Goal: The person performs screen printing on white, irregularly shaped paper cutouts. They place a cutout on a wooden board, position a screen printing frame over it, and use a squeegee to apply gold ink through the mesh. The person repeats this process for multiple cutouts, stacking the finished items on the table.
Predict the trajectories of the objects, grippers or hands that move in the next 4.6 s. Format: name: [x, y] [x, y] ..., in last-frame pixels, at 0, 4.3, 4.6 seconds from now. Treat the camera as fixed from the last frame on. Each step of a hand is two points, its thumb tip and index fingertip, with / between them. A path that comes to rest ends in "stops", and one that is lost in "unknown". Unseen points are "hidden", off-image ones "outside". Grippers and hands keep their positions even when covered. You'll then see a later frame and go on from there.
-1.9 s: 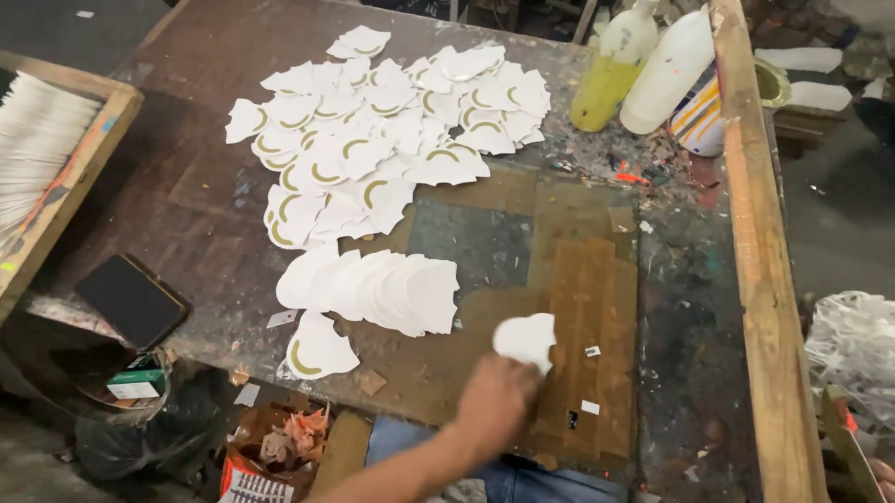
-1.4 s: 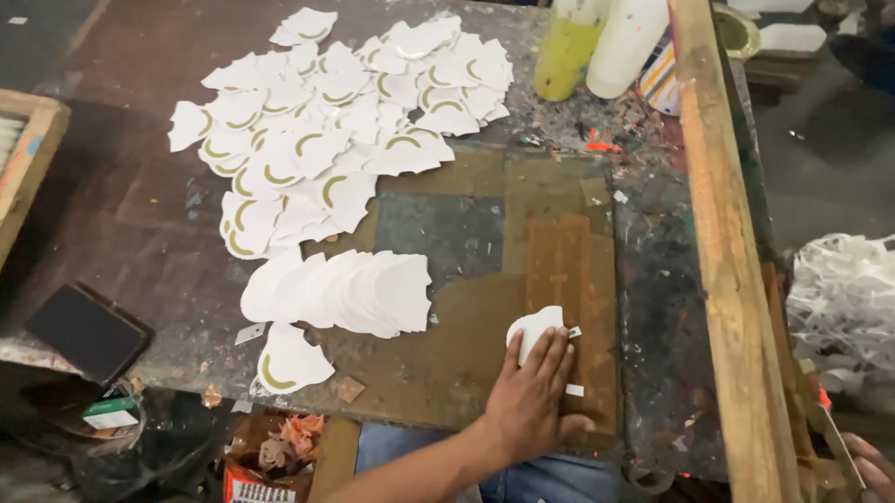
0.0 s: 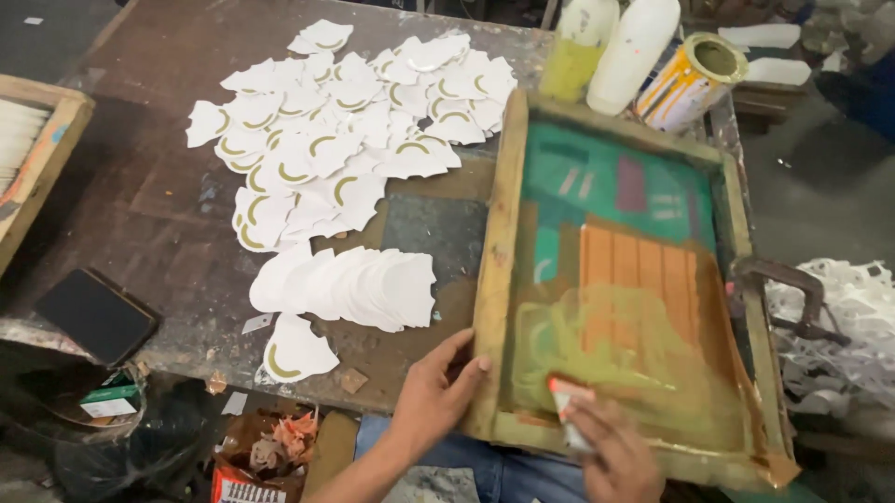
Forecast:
wooden screen printing frame: [625, 291] [730, 275] [722, 276]
small orange-edged squeegee: [573, 412] [821, 437] [813, 435]
left hand: [490, 366]/[481, 335] [558, 394]/[563, 363] [554, 428]/[572, 376]
right hand: [597, 452]/[578, 414] [834, 481]/[833, 446] [808, 479]/[819, 442]

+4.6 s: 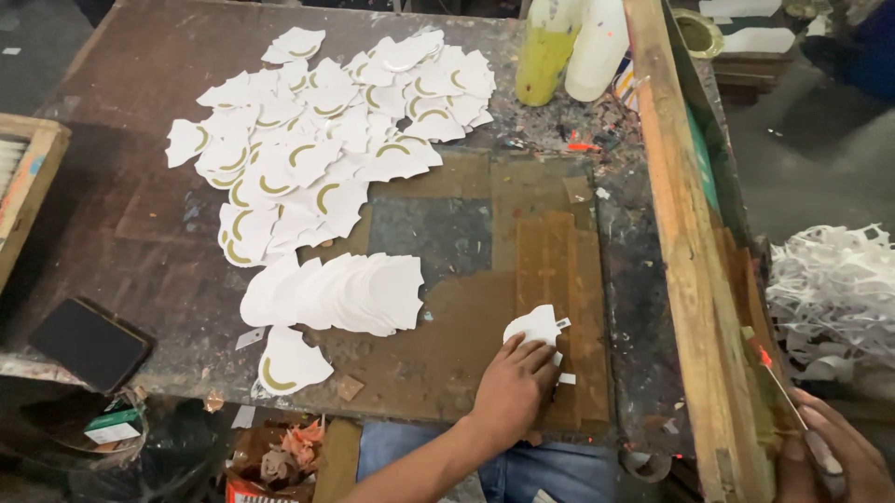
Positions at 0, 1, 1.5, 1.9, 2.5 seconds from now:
wooden screen printing frame: [696, 258] [560, 274] [561, 288] [556, 288] [566, 289]
small orange-edged squeegee: [794, 408] [688, 404] [581, 324] [644, 394] [579, 388]
left hand: [542, 423]/[556, 370] [454, 348]/[439, 317] stops
right hand: [793, 451]/[800, 414] [707, 429]/[682, 397] [591, 334]/[577, 317] [645, 420]/[640, 387] [591, 412]/[576, 378]

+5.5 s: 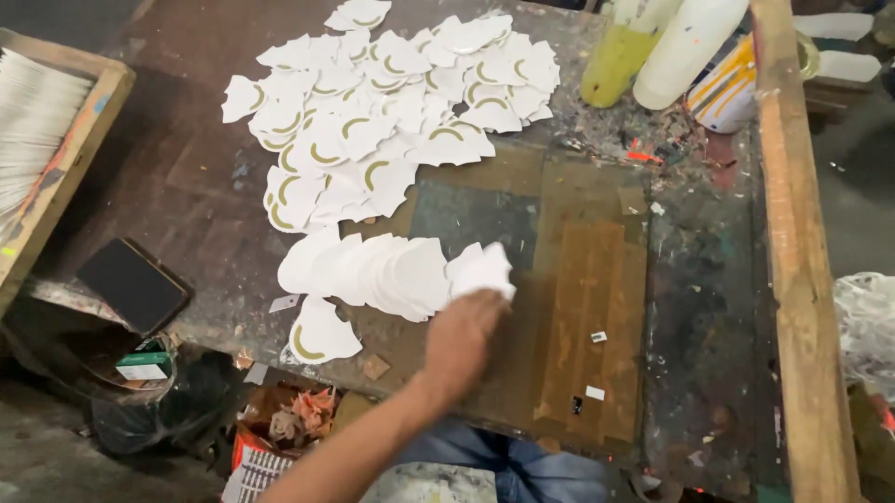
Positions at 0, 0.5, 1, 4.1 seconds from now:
wooden screen printing frame: hidden hidden [761, 294] [738, 292]
small orange-edged squeegee: hidden hidden [849, 459] [826, 456]
white paper cutout: [485, 275] [552, 333] [571, 342] hidden
white paper cutout: hidden [481, 278] [481, 278] [562, 345]
left hand: [495, 327]/[500, 310] [600, 416]/[579, 341] [587, 440]/[589, 373] [592, 470]/[588, 391]

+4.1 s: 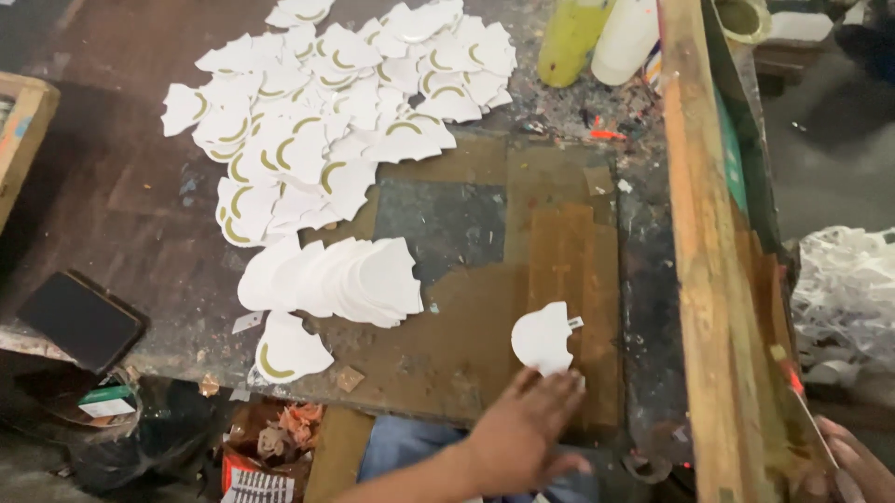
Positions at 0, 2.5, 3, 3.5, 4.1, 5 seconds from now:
wooden screen printing frame: [720, 265] hidden hidden [730, 252] [716, 262] [643, 263]
small orange-edged squeegee: [814, 422] hidden hidden [823, 426] [801, 419] [648, 382]
white paper cutout: hidden [396, 280] [453, 282] [526, 317] [559, 339] hidden
left hand: [581, 465]/[573, 385] [443, 337]/[450, 315] [452, 337]/[460, 306] [576, 400]/[554, 324] [549, 371]/[551, 339] [503, 355]/[495, 308]

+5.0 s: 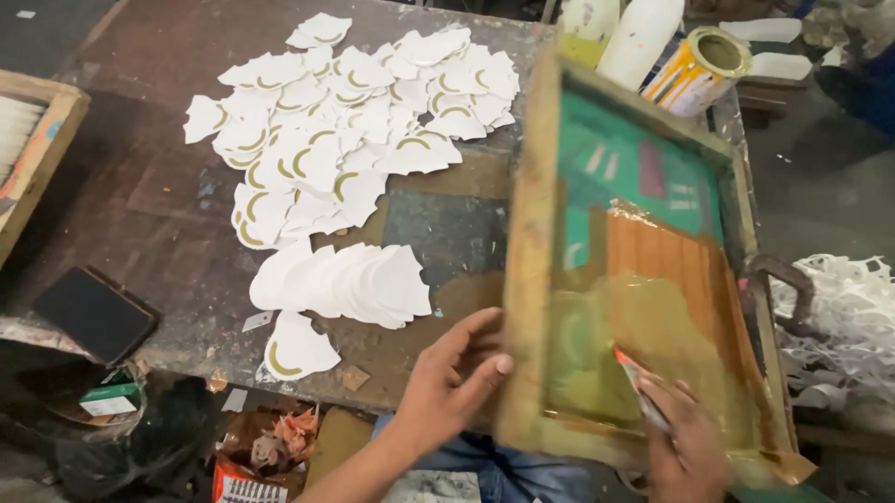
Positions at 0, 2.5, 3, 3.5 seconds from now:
wooden screen printing frame: [636, 272] hidden [717, 273] [699, 270]
small orange-edged squeegee: [642, 388] hidden [805, 431] [777, 418]
white paper cutout: hidden [507, 336] [534, 346] [539, 341]
left hand: [504, 358]/[496, 314] [562, 419]/[539, 345] [576, 465]/[567, 386] [569, 448]/[563, 374]

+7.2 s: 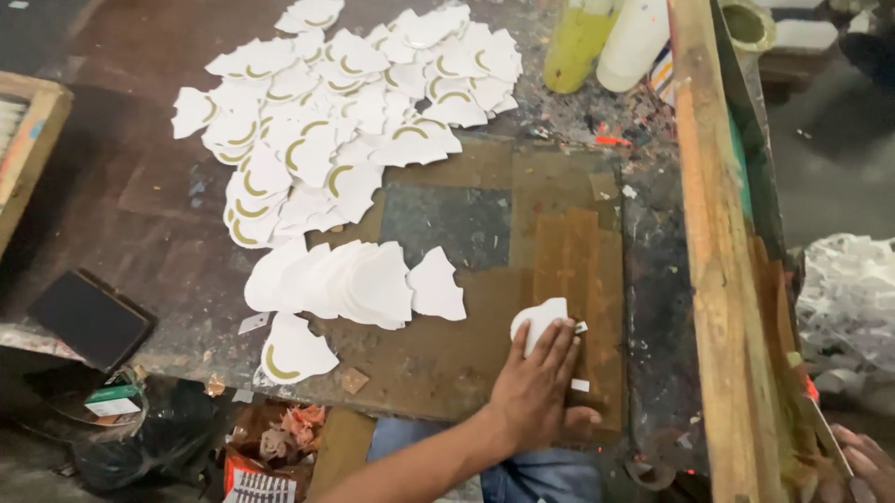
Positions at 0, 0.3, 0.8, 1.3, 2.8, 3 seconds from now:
wooden screen printing frame: [727, 258] [718, 272] [615, 283] [615, 280] hidden [728, 253]
small orange-edged squeegee: [828, 426] [818, 434] [569, 411] [532, 367] hidden [823, 414]
white paper cutout: [540, 327] [544, 347] hidden hidden hidden hidden
white paper cutout: [436, 285] [436, 285] [436, 285] [436, 285] [511, 340] [518, 336]
left hand: [599, 421]/[575, 340] [596, 484]/[579, 393] [488, 368]/[466, 324] [475, 378]/[449, 331] [541, 445]/[509, 369] [566, 440]/[537, 360]
right hand: [827, 464]/[836, 443] [829, 469]/[830, 443] [599, 447]/[580, 407] [544, 406]/[526, 371] unknown

